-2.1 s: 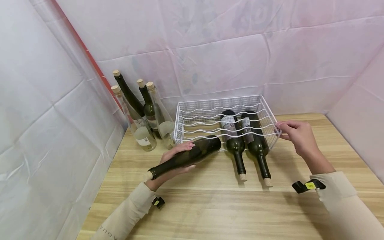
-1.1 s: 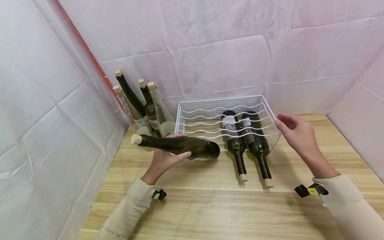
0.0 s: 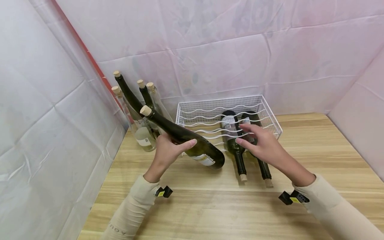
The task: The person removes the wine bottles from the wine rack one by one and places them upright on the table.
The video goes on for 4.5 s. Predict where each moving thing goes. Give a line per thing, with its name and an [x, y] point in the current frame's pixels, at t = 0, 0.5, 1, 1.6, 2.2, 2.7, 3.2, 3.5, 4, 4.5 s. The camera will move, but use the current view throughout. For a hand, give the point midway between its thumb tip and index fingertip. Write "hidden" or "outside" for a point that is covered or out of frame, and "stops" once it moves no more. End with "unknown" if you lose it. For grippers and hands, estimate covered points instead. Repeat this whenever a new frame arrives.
tall tapered green wine bottle: [190, 141] [194, 141] [199, 140] [204, 138] [207, 136] [212, 135] [225, 131] [231, 129] [240, 125] [256, 123]
left hand: [198, 140] [202, 137] [207, 138] [214, 135] [218, 135] [224, 135] [230, 130] [232, 131] [237, 142] [236, 148]
right hand: [246, 134] [229, 145] [220, 151] [218, 149] [222, 149] [229, 147] [239, 145] [242, 144] [252, 142] [265, 142]

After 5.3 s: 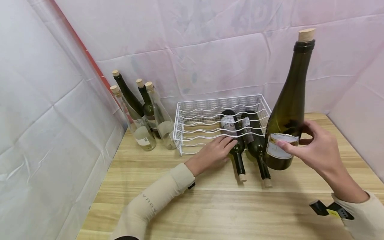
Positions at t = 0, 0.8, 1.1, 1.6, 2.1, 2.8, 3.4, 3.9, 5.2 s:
tall tapered green wine bottle: [287, 113] [320, 106] [320, 104] [314, 101] [303, 101] [295, 102] stops
left hand: [240, 150] [243, 146] [244, 145] [248, 143] [247, 144] [247, 142] [247, 143] [246, 144] [248, 146]
right hand: [294, 135] [324, 128] [326, 125] [319, 118] [306, 113] [297, 115] [297, 115] [295, 116] [288, 123]

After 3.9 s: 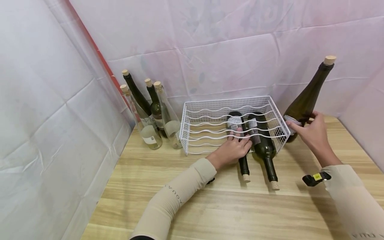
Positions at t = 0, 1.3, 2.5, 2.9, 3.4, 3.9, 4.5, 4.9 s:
dark green shouldered wine bottle: [239, 139] [238, 139] [233, 146] [232, 149] [230, 149] [227, 150] [224, 150] [222, 150]
left hand: [253, 145] [255, 148] [246, 157] [243, 158] [238, 161] [233, 158] [226, 153] [223, 149]
right hand: [304, 119] [297, 126] [295, 127] [294, 127] [293, 127] [290, 129] [277, 135] [264, 141]

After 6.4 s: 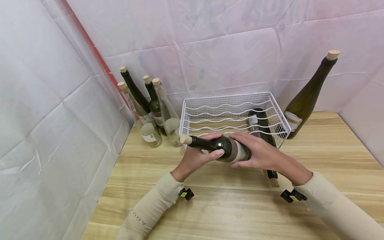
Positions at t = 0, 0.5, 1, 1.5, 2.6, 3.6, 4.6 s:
dark green shouldered wine bottle: [226, 148] [227, 148] [230, 148] [240, 146] [278, 135] [313, 131] [331, 126]
left hand: [229, 143] [230, 141] [230, 137] [235, 142] [246, 148] [260, 155] [268, 154]
right hand: [238, 151] [239, 152] [240, 153] [251, 152] [289, 143] [323, 139] [336, 130]

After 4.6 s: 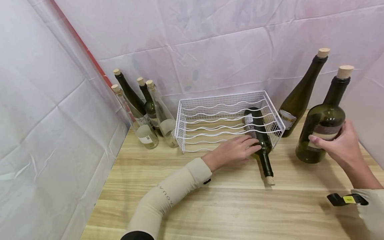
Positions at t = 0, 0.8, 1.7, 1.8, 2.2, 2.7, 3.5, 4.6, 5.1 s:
dark green shouldered wine bottle: [325, 124] [329, 123] [331, 117] stops
left hand: [263, 152] [270, 148] [274, 148] [275, 148] [277, 149] [279, 147] [279, 148] stops
right hand: [330, 127] [333, 124] [332, 117] [331, 117] [331, 117] [331, 121] [352, 114] [351, 111] [346, 112]

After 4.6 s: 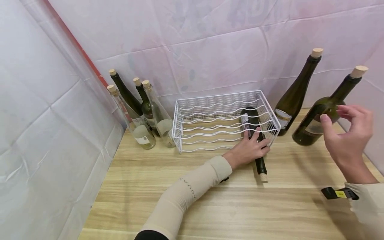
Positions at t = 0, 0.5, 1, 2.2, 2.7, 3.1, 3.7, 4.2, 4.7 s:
dark green shouldered wine bottle: [254, 135] [253, 136] [252, 139] [245, 144] [242, 146] [239, 148] [237, 151] [233, 150] [230, 146]
left hand: [274, 147] [273, 147] [270, 150] [261, 157] [257, 161] [252, 161] [248, 165] [243, 160] [238, 149]
right hand: [344, 109] [339, 110] [335, 114] [293, 127] [288, 128] [283, 129] [273, 133] [263, 138] [252, 146]

